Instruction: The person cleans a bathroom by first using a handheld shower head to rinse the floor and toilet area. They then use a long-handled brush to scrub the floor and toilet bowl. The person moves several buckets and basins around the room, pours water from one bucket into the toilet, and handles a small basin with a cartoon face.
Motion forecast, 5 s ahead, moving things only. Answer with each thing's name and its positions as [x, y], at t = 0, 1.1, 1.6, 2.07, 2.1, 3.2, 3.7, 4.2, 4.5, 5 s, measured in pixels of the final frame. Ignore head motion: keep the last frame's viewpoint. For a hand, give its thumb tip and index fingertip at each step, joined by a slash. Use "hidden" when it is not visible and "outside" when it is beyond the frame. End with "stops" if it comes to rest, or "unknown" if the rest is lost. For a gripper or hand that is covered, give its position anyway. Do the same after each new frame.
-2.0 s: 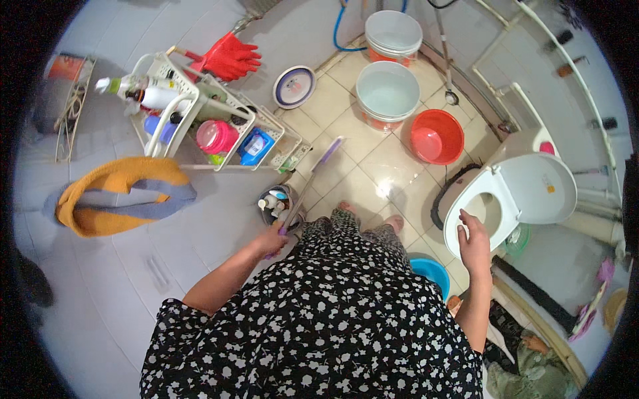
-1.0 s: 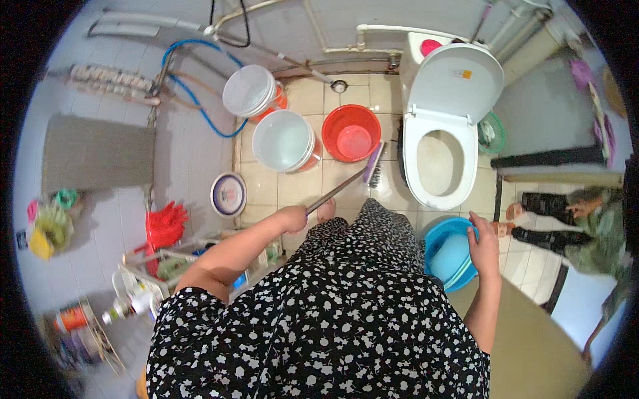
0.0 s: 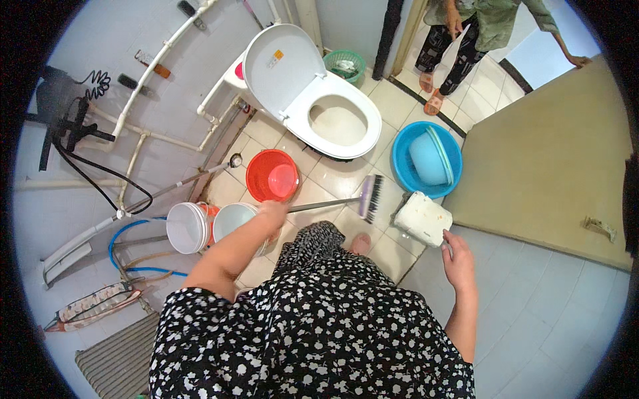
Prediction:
purple long-handled floor brush: [327, 203] [366, 156] [312, 191] [288, 180] [288, 180] [257, 154] [247, 152] [206, 147] [205, 132] [196, 166]
left hand: [284, 215]/[291, 208] [338, 183]/[341, 176] [265, 209]/[271, 200] [258, 203]/[254, 200] [259, 204]/[255, 201] [231, 163]/[229, 166] [222, 168]/[222, 169] [185, 163]/[184, 163] [183, 153]/[184, 153] [179, 184]/[180, 186]
right hand: [446, 247]/[447, 232] [441, 259]/[445, 245] [446, 244]/[447, 230] [452, 242]/[454, 229] [453, 241]/[454, 228] [424, 222]/[422, 207] [404, 216]/[400, 202] [375, 188]/[372, 173] [368, 186]/[364, 171] [360, 176]/[355, 163]

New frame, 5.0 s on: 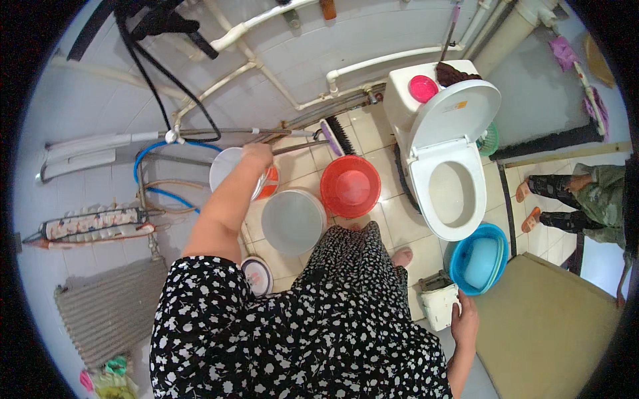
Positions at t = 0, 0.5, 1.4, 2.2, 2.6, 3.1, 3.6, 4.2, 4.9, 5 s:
purple long-handled floor brush: [300, 147] [299, 162] [387, 211] [463, 293] [500, 263] [539, 238] [528, 204] [558, 221] [556, 230] [557, 229]
left hand: [268, 155]/[266, 156] [262, 177]/[260, 176] [354, 221]/[346, 218] [436, 302]/[434, 292] [485, 263]/[487, 250] [536, 240]/[536, 234] [521, 219]/[514, 215] [546, 224]/[541, 223] [530, 204]/[528, 204] [517, 200]/[515, 200]
right hand: [458, 305]/[462, 291] [464, 292]/[466, 277] [468, 337]/[475, 325] [487, 347]/[493, 338] [506, 296]/[514, 281] [518, 232]/[521, 223] [503, 211]/[502, 208] [562, 222]/[559, 220] [563, 245]/[560, 244] [565, 245]/[562, 244]

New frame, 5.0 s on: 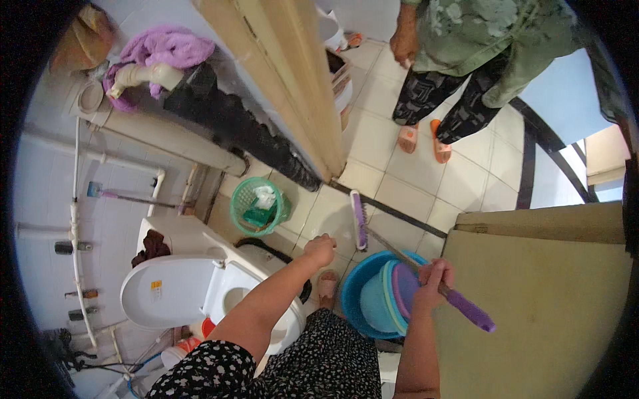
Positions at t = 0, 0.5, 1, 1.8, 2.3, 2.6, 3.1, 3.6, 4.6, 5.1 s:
purple long-handled floor brush: [401, 255] [395, 246] [389, 241] [389, 257] [303, 321] [294, 349] outside outside outside outside
left hand: [331, 249]/[334, 246] [301, 241]/[300, 235] [292, 211]/[290, 204] [228, 226]/[229, 222] [292, 360]/[300, 351] [281, 381]/[278, 368] outside outside outside outside
right hand: [445, 261]/[436, 263] [457, 264]/[450, 262] [462, 268]/[454, 264] [427, 269]/[419, 272] [297, 350]/[286, 336] [327, 390]/[319, 377] outside outside outside outside

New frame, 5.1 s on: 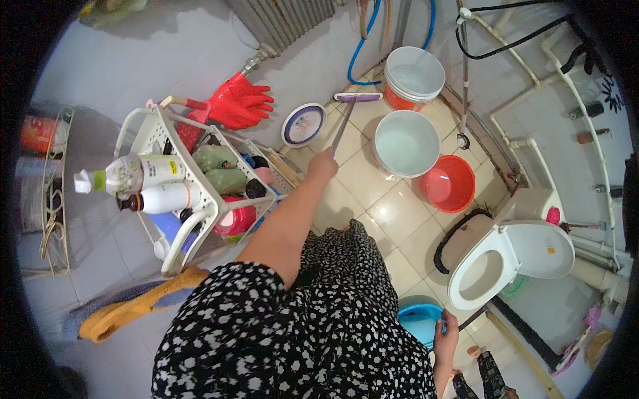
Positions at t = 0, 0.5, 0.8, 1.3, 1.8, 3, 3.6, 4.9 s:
purple long-handled floor brush: [340, 132] [333, 189] [347, 262] [374, 275] [357, 282] [361, 323] [418, 277] [453, 241]
left hand: [330, 162]/[329, 156] [315, 233]/[318, 215] [334, 307]/[326, 289] [375, 317]/[368, 300] [368, 323]/[358, 306] [367, 348]/[360, 335] [430, 288]/[429, 289] [360, 191]/[363, 189]
right hand: [440, 322]/[445, 312] [468, 306]/[470, 295] [496, 285]/[495, 274] [496, 289]/[493, 279] [483, 278]/[479, 268] [454, 289]/[446, 281] [417, 274]/[411, 285] [462, 267]/[460, 268]

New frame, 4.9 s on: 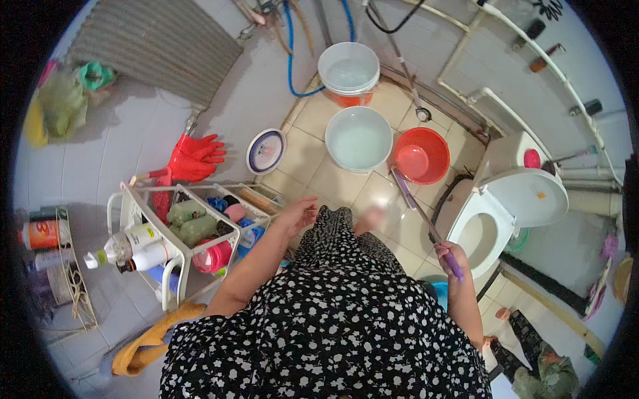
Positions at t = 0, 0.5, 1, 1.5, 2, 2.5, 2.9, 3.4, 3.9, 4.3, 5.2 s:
purple long-handled floor brush: [424, 219] [431, 248] [430, 248] [429, 240] [439, 246] [440, 254] [425, 245] [424, 253] [449, 265] [457, 253] [432, 128]
red plastic bucket: [420, 156] [420, 156] [420, 156] [416, 160] [430, 178] [376, 207] [326, 220] [311, 240] [302, 240] stops
left hand: [312, 202]/[316, 198] [344, 174]/[346, 173] [383, 187]/[383, 185] [395, 162]/[390, 164] [408, 186]/[405, 187] [355, 226]/[355, 229] [325, 246]/[326, 248] [306, 249]/[306, 250] [309, 241]/[310, 238] [305, 243]/[306, 240] [358, 140]/[359, 121]
right hand: [441, 242]/[439, 244] [440, 284]/[442, 275] [431, 315]/[432, 309] [440, 303]/[439, 302] [451, 312]/[450, 309] [466, 309]/[463, 305] [458, 297]/[457, 295] [453, 304]/[450, 300] [469, 305]/[465, 298] [472, 288]/[469, 284] [450, 133]/[447, 135]

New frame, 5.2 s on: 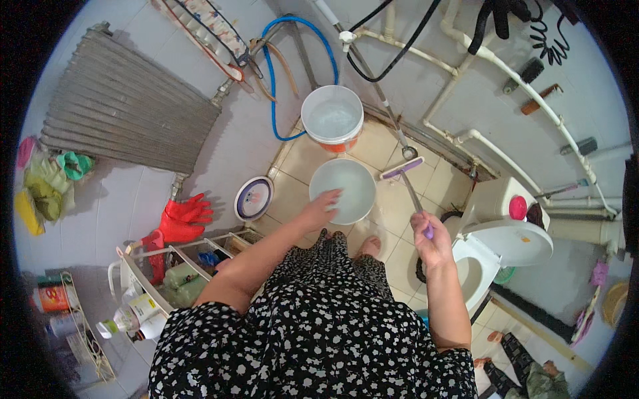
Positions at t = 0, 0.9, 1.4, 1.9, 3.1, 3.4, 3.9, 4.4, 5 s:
purple long-handled floor brush: [412, 195] [293, 126] [269, 97] [291, 62] [275, 61] stops
white and orange bucket: [342, 191] [342, 191] [342, 191] [342, 191] [342, 191] [337, 192] [338, 183] [355, 173] [360, 189]
left hand: [338, 212]/[339, 190] [294, 98]/[290, 99] [271, 67]/[267, 71] [279, 36]/[277, 35] [306, 189]/[311, 192] [320, 188]/[324, 192] [297, 184]/[300, 184] [346, 195]/[338, 199] [338, 203]/[331, 204]
right hand: [428, 213]/[424, 214] [446, 209]/[438, 203] [406, 195]/[401, 190] [389, 227]/[386, 224] [412, 271]/[410, 271] [408, 271]/[406, 272] [358, 209]/[376, 206] [386, 233]/[386, 232] [349, 214]/[359, 213]

